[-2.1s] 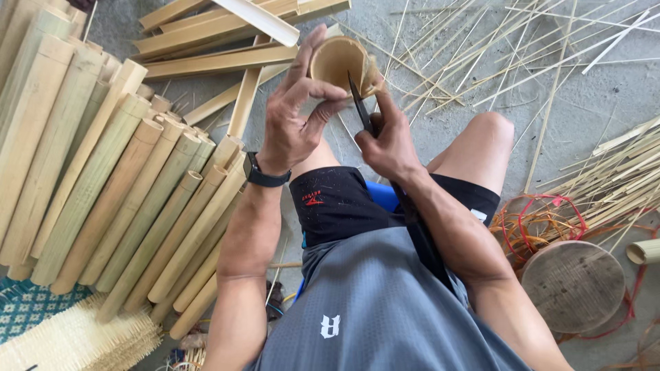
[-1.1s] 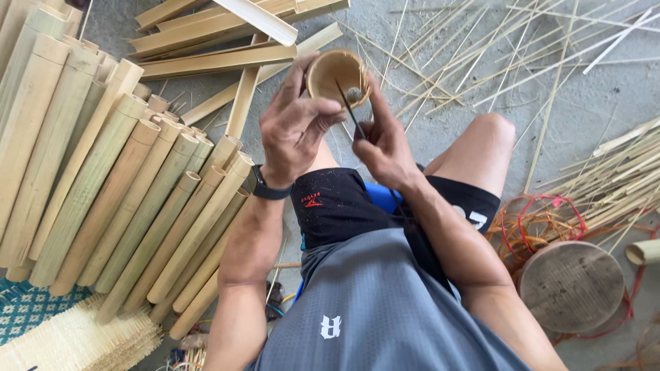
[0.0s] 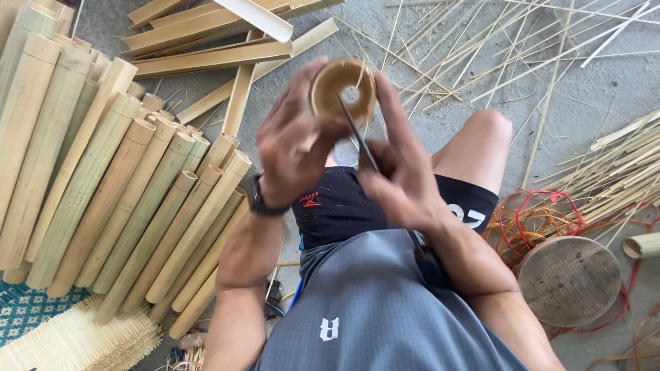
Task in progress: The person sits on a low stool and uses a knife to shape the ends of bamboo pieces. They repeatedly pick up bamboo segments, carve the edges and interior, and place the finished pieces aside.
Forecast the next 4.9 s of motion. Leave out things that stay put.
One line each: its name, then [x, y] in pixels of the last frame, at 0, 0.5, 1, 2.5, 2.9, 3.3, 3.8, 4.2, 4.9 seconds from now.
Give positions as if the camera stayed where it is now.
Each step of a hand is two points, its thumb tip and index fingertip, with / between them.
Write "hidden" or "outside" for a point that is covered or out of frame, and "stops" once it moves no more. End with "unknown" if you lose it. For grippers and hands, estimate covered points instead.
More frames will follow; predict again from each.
long dark knife: [388, 191] [392, 175] [386, 181] [404, 147] [386, 185] [380, 187] [387, 176] stops
split tan bamboo segment: [343, 92] [341, 76] [346, 83] [309, 145] [321, 93] [323, 95] [320, 78] [332, 93] [331, 90]
left hand: [350, 123]/[342, 120] [347, 115]/[337, 103] [355, 117]/[342, 109] [331, 175]/[327, 167] [345, 129]/[332, 116] [346, 128]/[335, 115] [340, 116]/[332, 104] [353, 124]/[341, 114] [354, 124]/[343, 110]
right hand: [368, 169]/[385, 72] [372, 158]/[383, 78] [370, 163]/[389, 68] [366, 80]/[343, 43] [364, 167]/[357, 93] [359, 169]/[352, 101] [364, 142]/[362, 83] [367, 163]/[372, 91] [359, 145]/[360, 81]

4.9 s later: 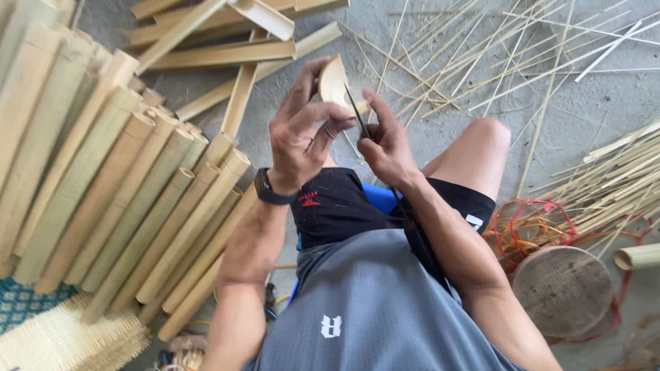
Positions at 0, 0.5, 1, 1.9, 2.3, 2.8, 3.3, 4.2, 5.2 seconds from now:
split tan bamboo segment: [337, 89] [338, 95] [349, 112] [350, 104] [351, 107] [343, 95] [347, 103] [340, 100] [360, 96]
left hand: [359, 123]/[349, 109] [359, 126]/[351, 114] [363, 136]/[352, 126] [364, 130]/[361, 113] [364, 134]/[363, 116] [360, 117]/[353, 103] [359, 126]/[354, 116] [354, 114]/[352, 100] [359, 120]/[356, 108]
right hand: [361, 145]/[365, 82] [377, 165]/[384, 86] [374, 176]/[383, 81] [373, 166]/[391, 86] [378, 173]/[397, 88] [360, 138]/[368, 70] [379, 166]/[388, 85] [356, 152]/[370, 57] [372, 154]/[390, 76]

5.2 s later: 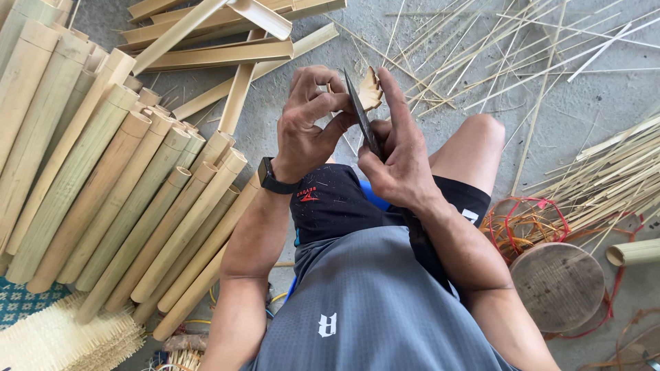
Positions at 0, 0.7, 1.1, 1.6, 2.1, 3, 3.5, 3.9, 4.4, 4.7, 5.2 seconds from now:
split tan bamboo segment: [361, 93] [367, 88] [370, 93] [369, 97] [364, 87] [368, 80] [366, 85] [367, 85] [362, 72] [359, 84] [364, 82]
left hand: [360, 117]/[357, 105] [358, 109]/[353, 97] [359, 118]/[354, 108] [356, 124]/[354, 113] [347, 113]/[347, 104] [358, 110]/[353, 102] [357, 112]/[352, 109] [358, 111]/[354, 104] [350, 110]/[345, 100] [354, 114]/[343, 101] [357, 117]/[352, 109]
right hand: [372, 152]/[392, 73] [364, 134]/[377, 71] [380, 166]/[399, 80] [376, 169]/[398, 75] [373, 151]/[387, 82] [369, 148]/[380, 74] [378, 164]/[396, 78] [376, 163]/[399, 72] [368, 145]/[384, 76] [379, 168]/[394, 80] [378, 166]/[399, 78]

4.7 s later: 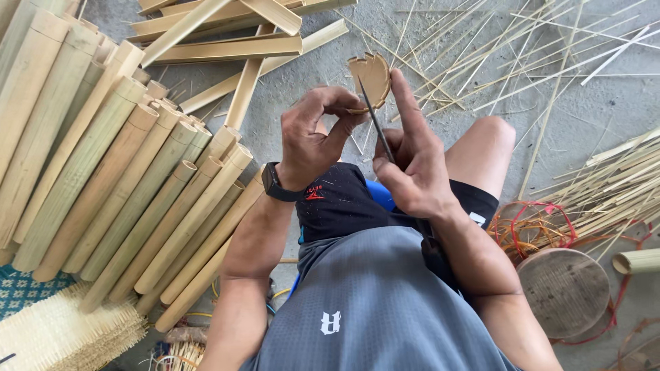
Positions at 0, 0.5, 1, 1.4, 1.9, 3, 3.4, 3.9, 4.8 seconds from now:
long dark knife: [399, 175] [396, 176] [398, 173] [398, 178] [401, 176] [406, 165] [407, 175] [423, 203] [434, 222]
split tan bamboo segment: [370, 81] [373, 81] [364, 70] [366, 66] [366, 70] [372, 51] [385, 43] [344, 35] [272, 66]
left hand: [364, 112]/[354, 99] [367, 115]/[363, 107] [366, 105]/[366, 95] [362, 106]/[358, 101] [365, 104]/[359, 96] [368, 92]/[365, 88] [371, 84]/[366, 78] [348, 46]/[337, 28] [295, 158]/[287, 150]
right hand: [388, 167]/[406, 79] [387, 165]/[412, 77] [374, 159]/[395, 56] [377, 158]/[395, 70] [387, 160]/[405, 70] [388, 147]/[404, 57] [380, 129]/[395, 63] [402, 183]/[406, 126] [407, 195]/[399, 173]

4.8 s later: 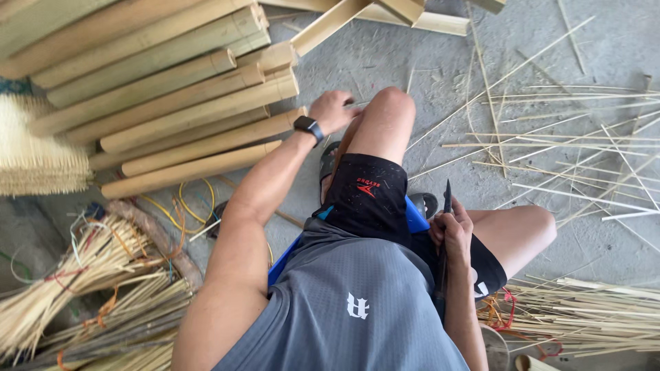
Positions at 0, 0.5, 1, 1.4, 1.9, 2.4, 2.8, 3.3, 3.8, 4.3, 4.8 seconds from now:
long dark knife: [445, 253] [445, 240] [447, 235] [445, 238] [446, 231] [454, 238] [505, 248] [516, 242] [509, 221] [477, 218] [476, 227]
pale yellow bamboo tube: [201, 113] [201, 113] [206, 97] [207, 103] outside [367, 22] [609, 92] [642, 109] [658, 140] outside outside
left hand: [357, 112]/[355, 99] [296, 126]/[292, 108] [302, 87]/[303, 78] [285, 107]/[292, 83] outside unknown
right hand: [441, 216]/[443, 192] [438, 202]/[444, 183] [441, 202]/[446, 184] [439, 208]/[442, 188] [443, 196]/[447, 174] [459, 201]/[466, 177] [522, 210]/[535, 161] [524, 202]/[568, 138] [515, 180]/[597, 120] [496, 160]/[564, 107] [504, 155]/[550, 120]

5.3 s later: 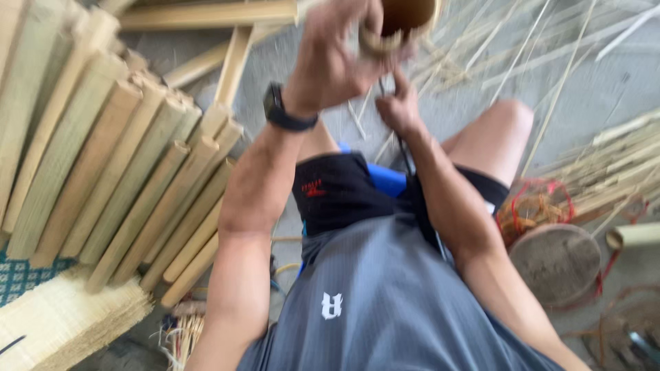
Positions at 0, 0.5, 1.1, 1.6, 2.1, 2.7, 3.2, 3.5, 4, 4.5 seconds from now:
long dark knife: [408, 165] [414, 173] [409, 174] [381, 155] [415, 168] [458, 192] [414, 161] [408, 159] [414, 155] [437, 160]
pale yellow bamboo tube: [398, 23] [389, 28] [383, 44] [375, 33] [392, 15] [367, 22] [385, 48] [384, 44] [388, 39] [380, 42]
left hand: [415, 52]/[375, 35] [408, 51]/[371, 36] [418, 77]/[375, 73] [422, 83]/[389, 71] [436, 45]/[410, 28] [369, 57]/[355, 49] [380, 88]/[367, 69] [375, 86]/[369, 69] [384, 92]/[368, 75] [376, 88]/[368, 72]
right hand: [375, 108]/[381, 63] [380, 112]/[387, 91] [368, 89]/[377, 61] [420, 65]/[437, 36] [366, 97]/[366, 107] [448, 166]/[438, 107] [390, 131]/[437, 29] [388, 130]/[440, 36] [396, 139]/[431, 31] [409, 145]/[428, 35]

